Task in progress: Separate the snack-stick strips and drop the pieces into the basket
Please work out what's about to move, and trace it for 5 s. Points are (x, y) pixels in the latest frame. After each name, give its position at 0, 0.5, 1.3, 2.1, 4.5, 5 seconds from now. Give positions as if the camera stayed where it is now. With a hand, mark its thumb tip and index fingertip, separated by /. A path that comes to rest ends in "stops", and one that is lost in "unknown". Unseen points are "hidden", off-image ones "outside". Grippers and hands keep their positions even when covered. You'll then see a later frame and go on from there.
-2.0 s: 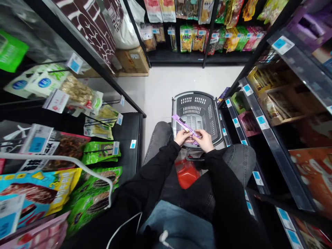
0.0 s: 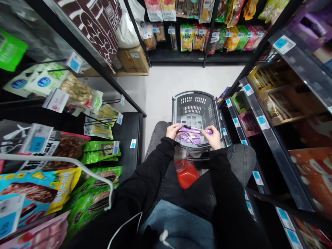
purple snack-stick packet: (194, 130) (193, 147) (193, 146) (197, 130) hidden hidden
left hand: (183, 124)/(183, 125) (195, 152)/(197, 147) (197, 152)/(199, 148) (184, 129)/(184, 127) unknown
right hand: (202, 132)/(205, 131) (201, 138)/(202, 133) (205, 129)/(202, 129) (215, 126)/(213, 126) unknown

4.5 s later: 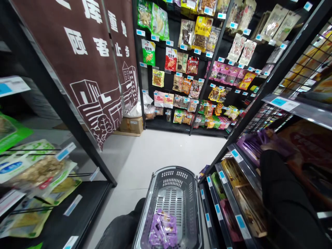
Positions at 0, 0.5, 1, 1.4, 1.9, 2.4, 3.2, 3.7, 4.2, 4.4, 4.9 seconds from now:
bunch of purple snack-stick strips: hidden (238, 142) outside outside outside outside outside outside outside outside outside

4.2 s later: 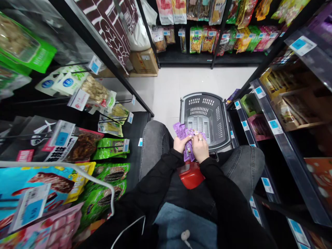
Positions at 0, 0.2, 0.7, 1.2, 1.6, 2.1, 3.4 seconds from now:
bunch of purple snack-stick strips: (186, 140) (182, 139) (180, 138) (177, 136) (172, 135) (171, 134) (199, 137)
left hand: (191, 136)/(190, 136) (185, 132)/(183, 133) (183, 130)/(181, 131) (180, 129)/(178, 129) (174, 127)/(170, 127) (172, 126)/(170, 127) (201, 147)/(196, 141)
right hand: (193, 139)/(192, 140) (191, 141)/(188, 139) (197, 146)/(193, 140) (199, 146)/(195, 142) (197, 147)/(190, 140) (198, 138)/(196, 136) (206, 137)/(209, 130)

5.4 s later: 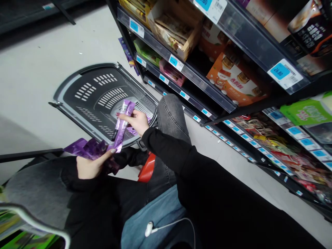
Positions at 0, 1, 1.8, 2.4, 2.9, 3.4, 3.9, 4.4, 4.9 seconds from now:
bunch of purple snack-stick strips: (91, 151) (63, 162) (79, 165) (75, 166) (88, 160) (85, 162) (93, 156) (85, 159) (87, 156)
purple snack-stick packet: (122, 125) (108, 124) hidden hidden hidden hidden hidden hidden hidden
left hand: (116, 150)/(105, 155) (66, 149)/(73, 150) (56, 156)/(58, 158) (60, 153)/(69, 150) (85, 151)/(87, 147) (85, 150)/(87, 144) (96, 150)/(95, 145) (84, 153)/(91, 144) (89, 152)/(92, 145)
right hand: (113, 114)/(121, 117) (125, 103)/(131, 109) (115, 143)/(116, 141) (104, 149)/(105, 143) (106, 150)/(112, 148) unknown

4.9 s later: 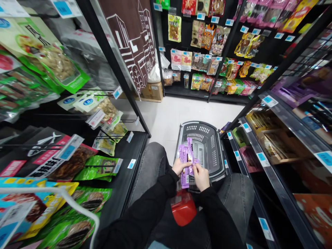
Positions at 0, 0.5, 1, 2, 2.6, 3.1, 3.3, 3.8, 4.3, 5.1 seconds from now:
bunch of purple snack-stick strips: (186, 163) (188, 162) (185, 161) (185, 159) (186, 163) (187, 164) (187, 164) (188, 164) (188, 164) (189, 170)
left hand: (192, 163)/(191, 159) (195, 166)/(193, 162) (191, 158)/(189, 159) (189, 156)/(187, 158) (194, 160)/(191, 160) (195, 161)/(192, 162) (193, 160)/(190, 160) (193, 161)/(192, 160) (191, 159)/(190, 159) (194, 161)/(193, 159)
right hand: (195, 166)/(194, 171) (198, 163)/(197, 164) (195, 165)/(194, 168) (192, 166)/(191, 166) (197, 163)/(196, 162) (196, 164)/(195, 166) (194, 164)/(195, 162) (196, 163)/(196, 165) (193, 164)/(193, 166) (195, 164)/(195, 168)

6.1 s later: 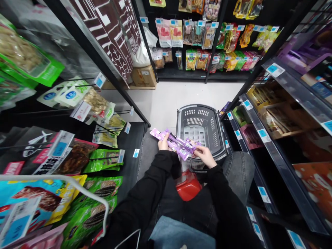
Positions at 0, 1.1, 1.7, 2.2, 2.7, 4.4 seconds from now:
bunch of purple snack-stick strips: (173, 143) (178, 145) (184, 145) (183, 144) (187, 145) (210, 153)
left hand: (169, 133)/(168, 134) (168, 134)/(174, 136) (193, 145)/(191, 141) (190, 143)/(189, 140) (192, 145)/(191, 143) (206, 167)/(207, 163)
right hand: (193, 152)/(191, 149) (192, 152)/(191, 147) (193, 151)/(192, 146) (191, 149)/(189, 145) (193, 148)/(194, 148) (223, 141)/(218, 142)

